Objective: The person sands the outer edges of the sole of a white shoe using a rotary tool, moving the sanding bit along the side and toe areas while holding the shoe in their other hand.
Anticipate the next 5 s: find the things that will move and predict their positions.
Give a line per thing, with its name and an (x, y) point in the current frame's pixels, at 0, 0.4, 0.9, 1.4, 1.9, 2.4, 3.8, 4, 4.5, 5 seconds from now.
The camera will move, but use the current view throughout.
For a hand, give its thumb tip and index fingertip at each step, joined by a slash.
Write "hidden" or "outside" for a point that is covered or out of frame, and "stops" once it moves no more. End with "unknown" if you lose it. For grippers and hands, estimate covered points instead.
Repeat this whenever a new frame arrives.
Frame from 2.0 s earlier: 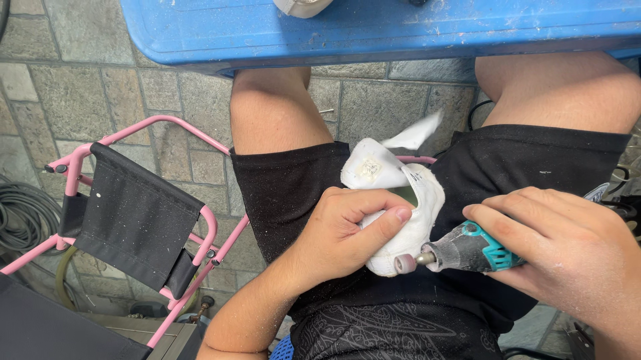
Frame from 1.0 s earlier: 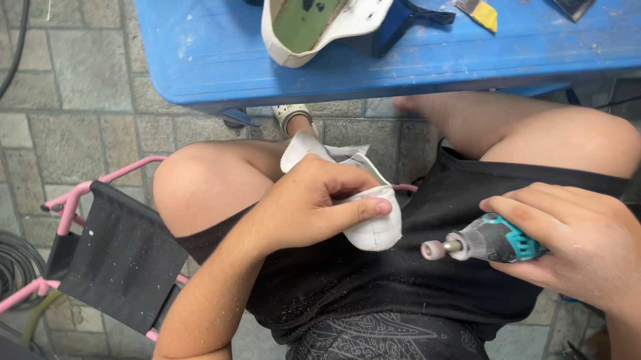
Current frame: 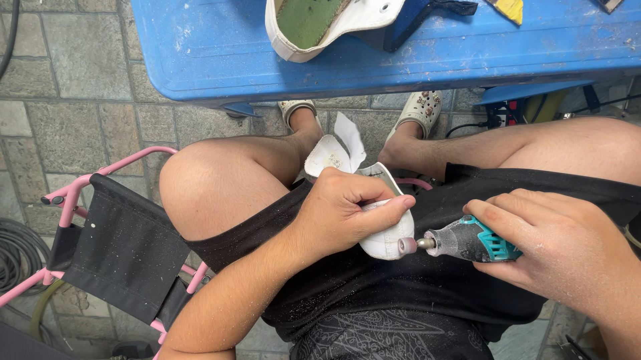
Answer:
white canvas shoe: (376, 205) (376, 204) (375, 204) (375, 205) (375, 205) (375, 205) (378, 200) (375, 200) (389, 208) (421, 200)
teal rotary tool: (485, 240) (487, 241) (484, 240) (483, 239) (484, 241) (479, 242) (472, 243) (482, 239) (508, 244) (533, 226)
left hand: (408, 206)/(398, 213) (408, 202)/(401, 209) (406, 203)/(399, 210) (408, 204)/(399, 210) (405, 203)/(397, 209) (404, 201)/(397, 207) (405, 196)/(399, 203) (403, 195)/(397, 206) (403, 191)/(407, 194) (417, 227)/(435, 186)
right hand: (483, 264)/(473, 208) (485, 266)/(476, 209) (481, 264)/(473, 208) (477, 261)/(471, 205) (480, 263)/(474, 207) (472, 261)/(469, 208) (464, 261)/(464, 208) (473, 258)/(473, 205) (485, 264)/(491, 204) (476, 248)/(498, 179)

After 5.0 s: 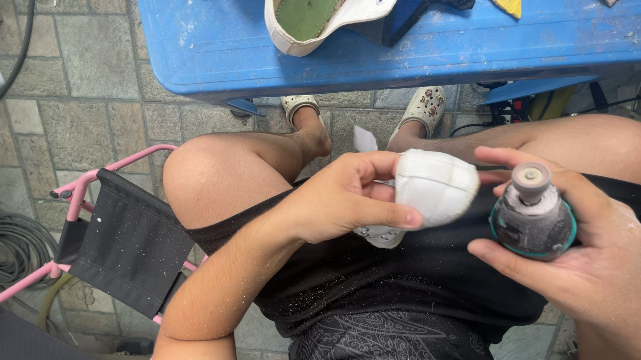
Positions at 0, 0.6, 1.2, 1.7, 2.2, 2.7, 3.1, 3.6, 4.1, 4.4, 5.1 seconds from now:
white canvas shoe: (421, 194) (397, 239) (408, 226) (393, 219) (394, 222) (396, 224) (398, 226) (398, 226) (396, 225) (396, 225) (397, 219)
teal rotary tool: (533, 220) (559, 220) (533, 248) (514, 240) (507, 239) (503, 242) (501, 242) (500, 242) (505, 239) (499, 239) (533, 247)
left hand: (415, 220)/(435, 180) (409, 215)/(419, 207) (414, 214)/(410, 212) (405, 209)/(400, 207) (406, 212)/(404, 209) (408, 212)/(406, 209) (411, 214)/(410, 211) (411, 213)/(408, 212) (409, 213)/(409, 210) (410, 212)/(405, 212) (410, 206)/(391, 208)
right hand: (475, 242)/(498, 173) (506, 238)/(527, 188) (510, 267)/(510, 213) (500, 258)/(502, 207) (499, 262)/(499, 205) (496, 264)/(495, 208) (492, 262)/(493, 207) (491, 261)/(494, 209) (496, 261)/(498, 206) (491, 259)/(494, 206) (508, 263)/(510, 211)

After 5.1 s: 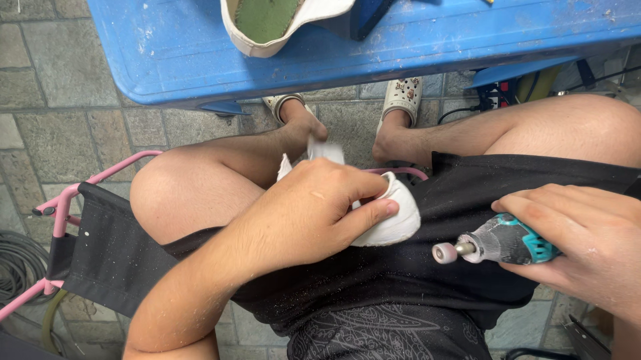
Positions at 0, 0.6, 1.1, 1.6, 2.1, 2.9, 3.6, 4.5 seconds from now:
white canvas shoe: (379, 224) (345, 231) (343, 237) (344, 236) (341, 232) (342, 227) stops
teal rotary tool: (519, 241) (502, 229) (496, 222) (500, 218) (495, 216) (490, 216) (488, 208) (625, 192)
left hand: (390, 210)/(372, 213) (381, 221)/(395, 210) (380, 227)/(396, 216) (381, 225)/(397, 214) (375, 222)/(391, 209) (377, 212)/(388, 206) (379, 217)/(392, 198) (381, 203)/(393, 184)
right hand: (496, 258)/(495, 205) (492, 246)/(487, 196) (482, 241)/(480, 189) (484, 235)/(480, 187) (475, 230)/(476, 181) (475, 230)/(474, 183) (476, 223)/(476, 176) (537, 229)/(540, 177)

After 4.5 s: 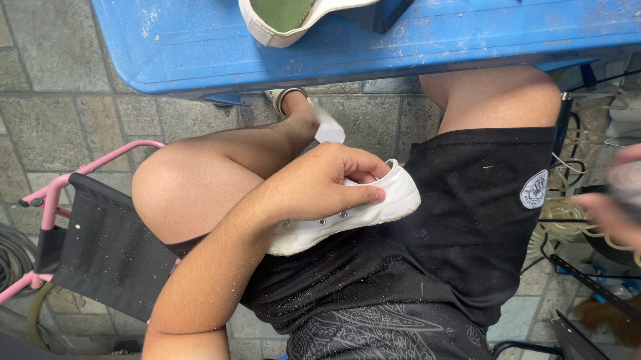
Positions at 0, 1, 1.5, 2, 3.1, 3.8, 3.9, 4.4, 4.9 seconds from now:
teal rotary tool: (627, 190) (564, 184) (535, 181) (515, 207) (497, 209) (492, 209) (484, 210) stops
left hand: (388, 197)/(400, 178) (384, 198)/(399, 174) (375, 210)/(395, 173) (373, 213)/(393, 184) (378, 219)/(402, 195) (378, 221)/(401, 195) (378, 220)/(401, 193) stops
right hand: (539, 225)/(543, 173) (574, 206)/(586, 156) (510, 213)/(512, 158) (513, 233)/(501, 176) (501, 224)/(486, 176) (496, 226)/(480, 178) (494, 229)/(472, 179) (492, 227)/(475, 180) (495, 222)/(479, 176)

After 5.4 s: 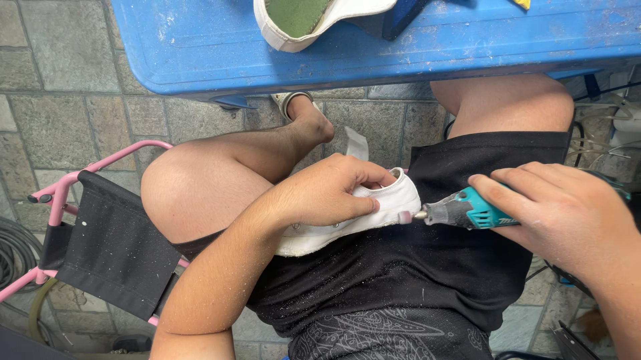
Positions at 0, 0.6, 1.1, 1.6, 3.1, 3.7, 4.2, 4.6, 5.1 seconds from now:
white canvas shoe: (349, 224) (348, 224) (351, 225) (352, 227) (350, 225) (349, 223) (344, 204) (348, 226) (349, 232)
teal rotary tool: (486, 209) (488, 210) (483, 208) (478, 209) (477, 208) (486, 207) (489, 228) (483, 219) (481, 214)
left hand: (377, 207)/(397, 186) (371, 213)/(401, 180) (377, 215)/(401, 182) (377, 221)/(401, 187) (376, 217)/(399, 183) (374, 214)/(397, 178) (356, 222)/(373, 169) (366, 226)/(380, 192) (366, 228)/(382, 196)
right hand: (490, 226)/(476, 178) (494, 225)/(480, 178) (487, 227)/(473, 179) (488, 229)/(470, 182) (485, 229)/(467, 183) (488, 226)/(472, 178) (490, 248)/(475, 195) (495, 241)/(474, 192) (480, 232)/(462, 189)

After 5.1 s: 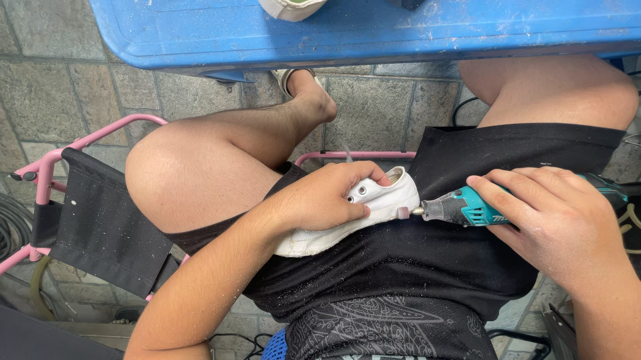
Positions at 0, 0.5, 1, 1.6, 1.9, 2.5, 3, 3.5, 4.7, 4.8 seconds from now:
teal rotary tool: (493, 205) (479, 207) (477, 207) (472, 209) (486, 208) (495, 208) (473, 209) (467, 212) (468, 214) (481, 219)
left hand: (369, 216)/(387, 183) (369, 218)/(389, 185) (370, 219)/(390, 187) (369, 220)/(390, 187) (368, 219)/(390, 187) (366, 217)/(386, 185) (369, 210)/(387, 186) (373, 202)/(390, 185) (376, 195)/(391, 174) (371, 195)/(386, 167)
right hand: (490, 223)/(474, 177) (475, 223)/(457, 180) (473, 223)/(455, 181) (469, 224)/(450, 183) (481, 227)/(462, 184) (493, 230)/(476, 181) (469, 229)/(448, 184) (463, 228)/(443, 187) (463, 231)/(445, 189) (474, 241)/(465, 190)

